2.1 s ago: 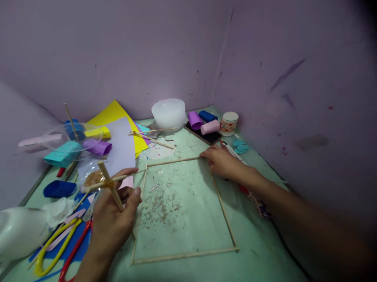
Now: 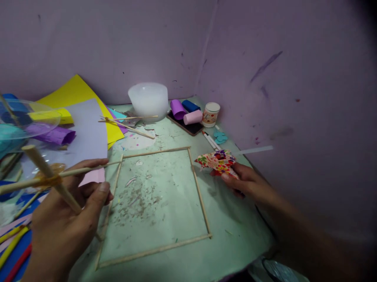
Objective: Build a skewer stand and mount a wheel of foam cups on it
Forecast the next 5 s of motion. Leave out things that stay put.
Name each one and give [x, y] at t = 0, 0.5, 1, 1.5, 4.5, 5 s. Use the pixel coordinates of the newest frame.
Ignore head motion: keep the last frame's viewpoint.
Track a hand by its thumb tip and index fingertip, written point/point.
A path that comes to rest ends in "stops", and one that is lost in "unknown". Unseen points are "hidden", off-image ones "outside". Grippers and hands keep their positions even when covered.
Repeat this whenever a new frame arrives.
crossed skewers tied with rubber band: [53, 180] [53, 181] [59, 182] [60, 180] [91, 180] [91, 178]
crossed skewers tied with rubber band: [118, 123] [118, 123] [118, 123] [118, 123] [118, 123] [95, 118]
floral patterned glue gun: [220, 163] [216, 157] [214, 154] [213, 154] [224, 166] [224, 166]
left hand: [116, 180]/[108, 161] [113, 182]/[105, 160] [111, 181]/[104, 163] [112, 181]/[106, 162] [104, 184]/[104, 164] unknown
right hand: [221, 175]/[214, 172] [216, 167]/[210, 165] [212, 165]/[209, 164] [212, 164]/[207, 162] [198, 137]/[198, 145] [71, 98]/[74, 87]

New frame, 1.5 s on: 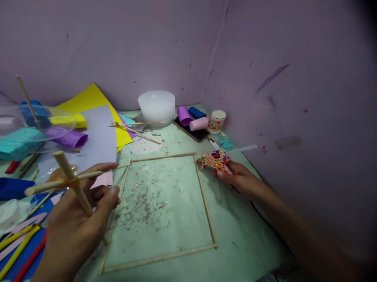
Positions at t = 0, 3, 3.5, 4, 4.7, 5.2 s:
crossed skewers tied with rubber band: [73, 181] [100, 183] [100, 180] [100, 178] [80, 170] [77, 169]
crossed skewers tied with rubber band: [127, 128] [127, 128] [105, 123] [149, 75] [326, 176] [304, 171]
floral patterned glue gun: [217, 161] [228, 174] stops
left hand: [120, 185]/[115, 165] [112, 187]/[113, 168] unknown
right hand: [216, 172]/[211, 169] [203, 144]/[202, 152] [85, 104]/[88, 94] [132, 69]/[132, 72] [305, 182]/[298, 174] [284, 175]/[276, 170]

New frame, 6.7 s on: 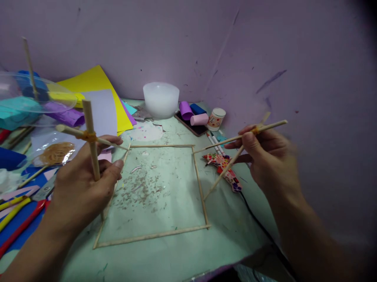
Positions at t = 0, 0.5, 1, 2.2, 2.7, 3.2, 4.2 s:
crossed skewers tied with rubber band: [92, 137] [92, 138] [92, 138] [83, 137] [82, 136] [84, 138] [88, 138]
right hand: [241, 132]/[241, 132] [242, 134]/[240, 134] [236, 131]/[238, 132] [229, 123]/[226, 126] [229, 128]/[227, 130] [227, 129]/[225, 132] [225, 130]/[221, 132]

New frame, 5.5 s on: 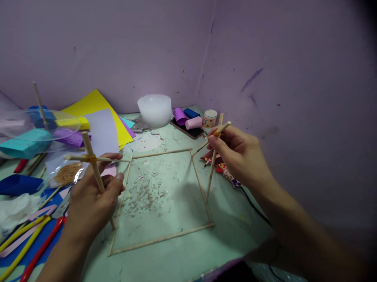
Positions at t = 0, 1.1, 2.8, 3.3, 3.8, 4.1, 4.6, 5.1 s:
crossed skewers tied with rubber band: [92, 159] [90, 158] [94, 159] [112, 224] stops
crossed skewers tied with rubber band: [217, 133] [219, 134] [212, 136] [210, 133] [200, 135] [196, 135] [198, 135] [211, 127]
left hand: [124, 172]/[120, 158] [127, 173]/[120, 156] [114, 168]/[94, 141] [110, 152]/[76, 122] [102, 139]/[135, 108] [126, 132]/[157, 113] [211, 137]/[195, 114] [217, 129]/[212, 131]
right hand: [208, 136]/[208, 140] [208, 137]/[206, 133] [206, 140]/[203, 130] [201, 142]/[197, 138] [195, 144]/[190, 138] [194, 143]/[189, 138] [198, 143]/[189, 137] [224, 157]/[217, 155]

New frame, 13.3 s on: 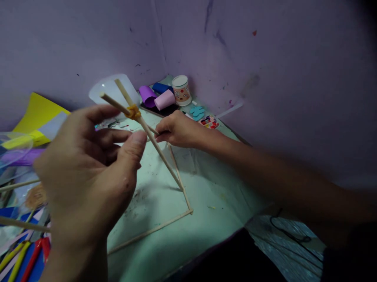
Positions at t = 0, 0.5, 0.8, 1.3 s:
crossed skewers tied with rubber band: [135, 114] [129, 118] [126, 115] [127, 115]
left hand: [146, 133]/[121, 106] [174, 178]/[178, 174] stops

